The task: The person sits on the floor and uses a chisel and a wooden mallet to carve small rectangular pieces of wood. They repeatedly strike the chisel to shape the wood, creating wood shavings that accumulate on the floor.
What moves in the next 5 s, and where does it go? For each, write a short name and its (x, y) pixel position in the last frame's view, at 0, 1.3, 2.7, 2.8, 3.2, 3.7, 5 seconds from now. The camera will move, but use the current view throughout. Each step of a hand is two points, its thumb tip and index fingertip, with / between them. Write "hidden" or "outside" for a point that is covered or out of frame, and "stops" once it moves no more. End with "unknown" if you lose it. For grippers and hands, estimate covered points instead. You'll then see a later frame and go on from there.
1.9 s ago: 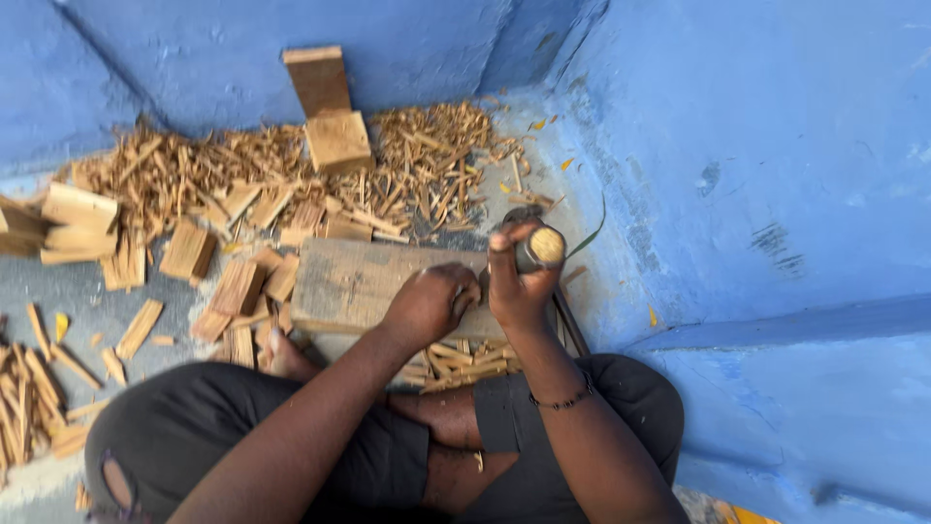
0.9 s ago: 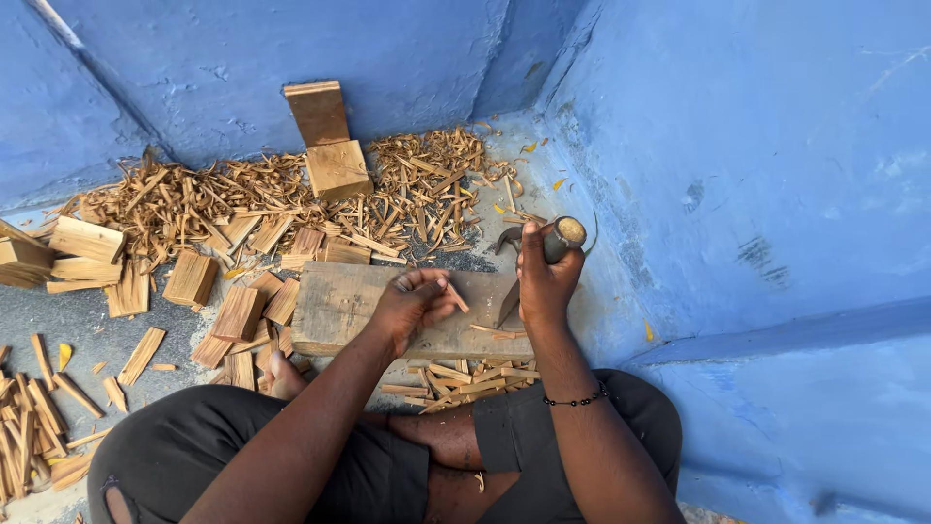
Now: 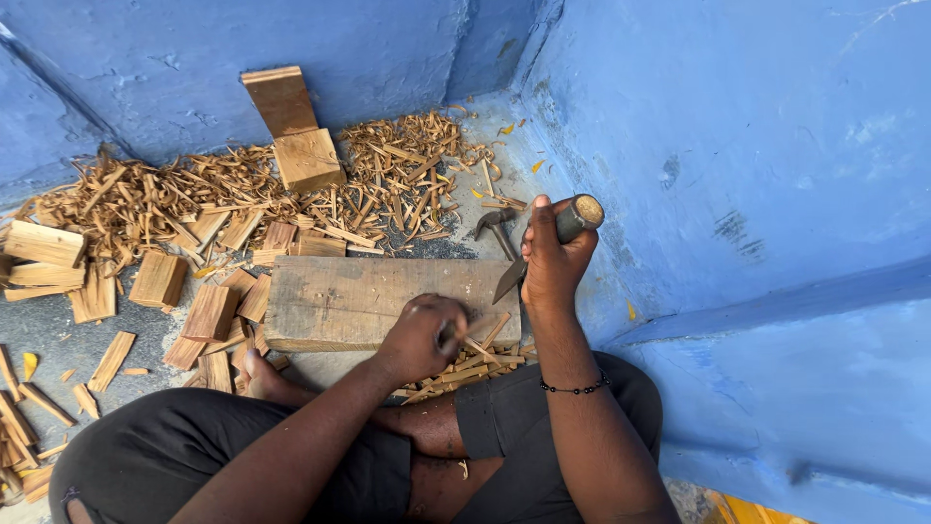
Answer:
left hand: (455, 342)/(460, 332) (486, 352)/(500, 342) (264, 244)/(255, 195) (190, 266)/(174, 238) (245, 268)/(238, 246) (300, 229)/(302, 215) (416, 302)/(420, 285)
right hand: (540, 201)/(546, 224) (537, 197)/(539, 217) (530, 219)/(537, 234) (532, 217)/(538, 233) (522, 215)/(532, 229) (508, 214)/(519, 222) (521, 207)/(526, 222)

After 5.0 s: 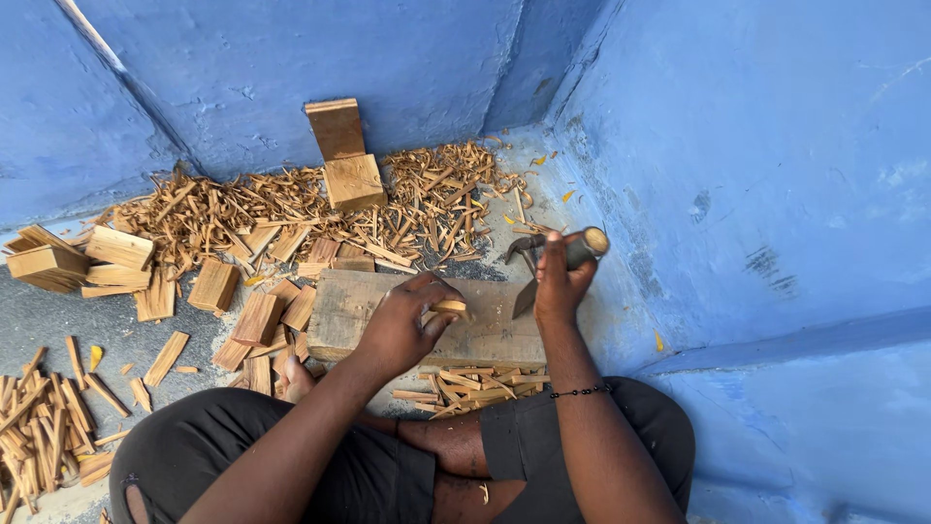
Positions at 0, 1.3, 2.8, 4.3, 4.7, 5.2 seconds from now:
wide-bladed chisel with round handle: (557, 268) (517, 288) (517, 279) (511, 280) (510, 282) (517, 269)
small flat light-brown wood piece: (447, 307) (460, 317) (462, 314) (469, 299) (457, 300) (470, 317)
left hand: (451, 321)/(456, 305) (456, 324)/(459, 309) (457, 324)/(464, 301) (455, 300)/(447, 275) (463, 317)/(459, 292) (467, 326)/(471, 311)
right hand: (554, 235)/(558, 250) (498, 268)/(506, 272) (510, 250)/(516, 258) (481, 269)/(493, 271) (488, 261)/(499, 278) (481, 261)/(495, 267)

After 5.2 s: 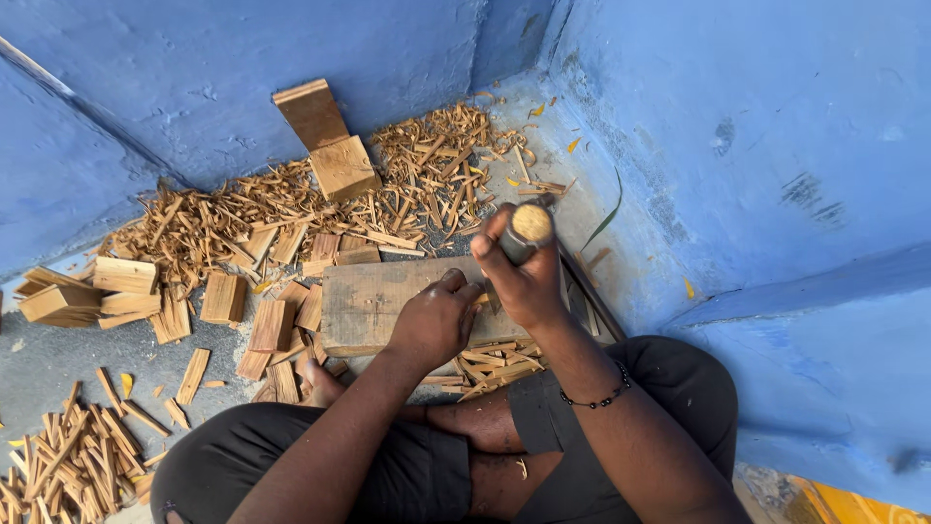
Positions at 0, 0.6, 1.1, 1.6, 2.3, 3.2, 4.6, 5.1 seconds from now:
wide-bladed chisel with round handle: (516, 245) (499, 237) (501, 241) (522, 261) (517, 258) (554, 239) (542, 249) (526, 254)
right hand: (474, 242)/(491, 246) (470, 244)/(471, 248) (462, 242)/(476, 245) (466, 274)/(494, 275) (480, 239)/(496, 250) (531, 210)/(549, 223) (509, 231)/(524, 241) (479, 244)/(499, 257)

